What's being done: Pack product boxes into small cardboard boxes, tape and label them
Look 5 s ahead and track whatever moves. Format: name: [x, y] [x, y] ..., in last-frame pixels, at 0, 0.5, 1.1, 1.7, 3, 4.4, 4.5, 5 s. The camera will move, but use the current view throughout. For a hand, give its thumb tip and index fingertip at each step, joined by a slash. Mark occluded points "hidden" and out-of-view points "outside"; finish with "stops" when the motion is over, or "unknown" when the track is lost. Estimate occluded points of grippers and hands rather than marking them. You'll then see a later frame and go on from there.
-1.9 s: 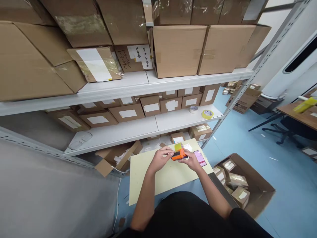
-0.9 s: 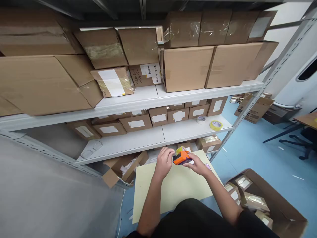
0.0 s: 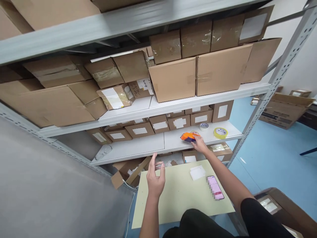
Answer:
orange and blue tape dispenser: [188, 138] [191, 136] [195, 137] stops
green product box: hidden hidden outside outside outside [117, 227] [123, 221] [166, 189]
left hand: [162, 164]/[154, 153] [164, 171]/[162, 163] [152, 200]/[148, 190] outside outside outside/[112, 235] outside/[117, 229] [167, 205]/[163, 192]
right hand: [191, 142]/[191, 136] [189, 144]/[188, 136] [162, 188]/[159, 181] outside outside outside/[122, 228] [125, 237]/[127, 223] [170, 198]/[170, 193]

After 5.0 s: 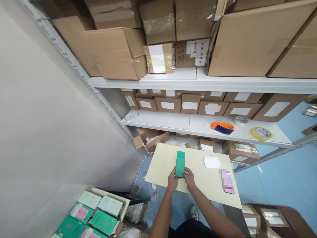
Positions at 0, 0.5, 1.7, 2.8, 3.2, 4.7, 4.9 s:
right hand: [183, 173]/[183, 168] [185, 170]/[185, 170] [177, 166]/[179, 156] [177, 166]/[178, 159] [179, 161]/[183, 157] [180, 156]/[186, 151] [181, 155]/[188, 150]

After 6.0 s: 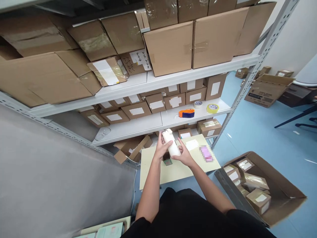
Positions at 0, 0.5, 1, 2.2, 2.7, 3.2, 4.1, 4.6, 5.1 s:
green product box: [167, 160] [167, 160] [167, 160] [167, 158] [166, 156] [166, 156] [167, 157] [166, 157] [144, 153]
white tumbler with metal lid: [171, 143] [165, 144] [161, 144] [162, 151] [165, 156] hidden hidden hidden hidden
left hand: [171, 140]/[162, 130] [167, 139]/[157, 130] [161, 141]/[150, 132] [164, 152]/[160, 144] [165, 156]/[162, 153] [165, 156]/[163, 150] [165, 158]/[166, 155] [165, 157]/[163, 153] [142, 152]/[141, 150]
right hand: [171, 157]/[179, 138] [165, 155]/[173, 136] [160, 154]/[167, 136] [170, 155]/[171, 157] [169, 154]/[171, 157] unknown

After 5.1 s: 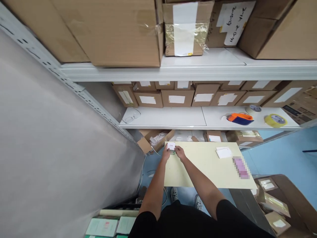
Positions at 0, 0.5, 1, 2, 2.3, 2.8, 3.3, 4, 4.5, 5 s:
orange and blue tape dispenser: [240, 119] [240, 119] [240, 119] [224, 134] [219, 153] [228, 165] [235, 173] [240, 186] [240, 186] hidden
left hand: [172, 147]/[169, 143] [177, 144]/[171, 136] [220, 143]/[216, 135] [210, 155]/[207, 151] [204, 161]/[200, 156] [216, 174]/[210, 170] [226, 194]/[220, 187] outside unknown
right hand: [174, 148]/[173, 147] [193, 151]/[194, 145] [241, 135]/[244, 126] [225, 140]/[225, 133] [222, 159]/[222, 151] [233, 171]/[230, 165] [236, 175]/[233, 170] outside outside unknown

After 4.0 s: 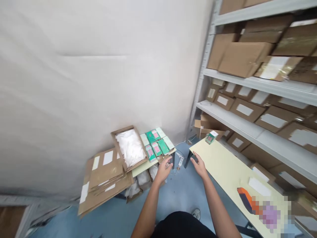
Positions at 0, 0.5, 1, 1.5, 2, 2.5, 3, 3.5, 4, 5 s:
small cardboard box with white labels: [105, 166] [105, 166] [105, 166] [105, 166] [104, 167] [106, 167] [104, 168] [90, 169] [85, 156] [190, 155]
left hand: [173, 164]/[172, 157] [111, 184]/[112, 177] [99, 174]/[98, 171] [91, 175]/[91, 173] [91, 178]/[92, 173] [93, 180]/[94, 174] [91, 183]/[92, 175] [61, 188]/[71, 178] [51, 181]/[63, 167] [168, 163]/[172, 149]
right hand: [191, 158]/[192, 152] [132, 169]/[133, 160] [113, 161]/[112, 155] [104, 166]/[103, 160] [108, 177]/[109, 169] [110, 177]/[111, 169] [108, 177]/[108, 169] [101, 173]/[110, 165] [104, 160]/[108, 152] [202, 179]/[206, 166]

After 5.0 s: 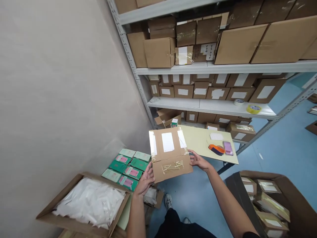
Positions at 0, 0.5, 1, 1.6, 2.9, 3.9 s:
small cardboard box with white labels: [170, 153] [179, 131] [186, 127] [192, 131] [193, 130] [195, 130]
left hand: [156, 178]/[152, 160] [164, 142]/[164, 132] [176, 132]/[177, 126] [192, 134]/[187, 130] [186, 126]/[184, 124] [188, 126]/[187, 125]
right hand: [191, 163]/[187, 150] [193, 142]/[193, 133] [192, 140]/[196, 136] [193, 143]/[193, 138] [201, 133]/[203, 129] [202, 130]/[202, 131]

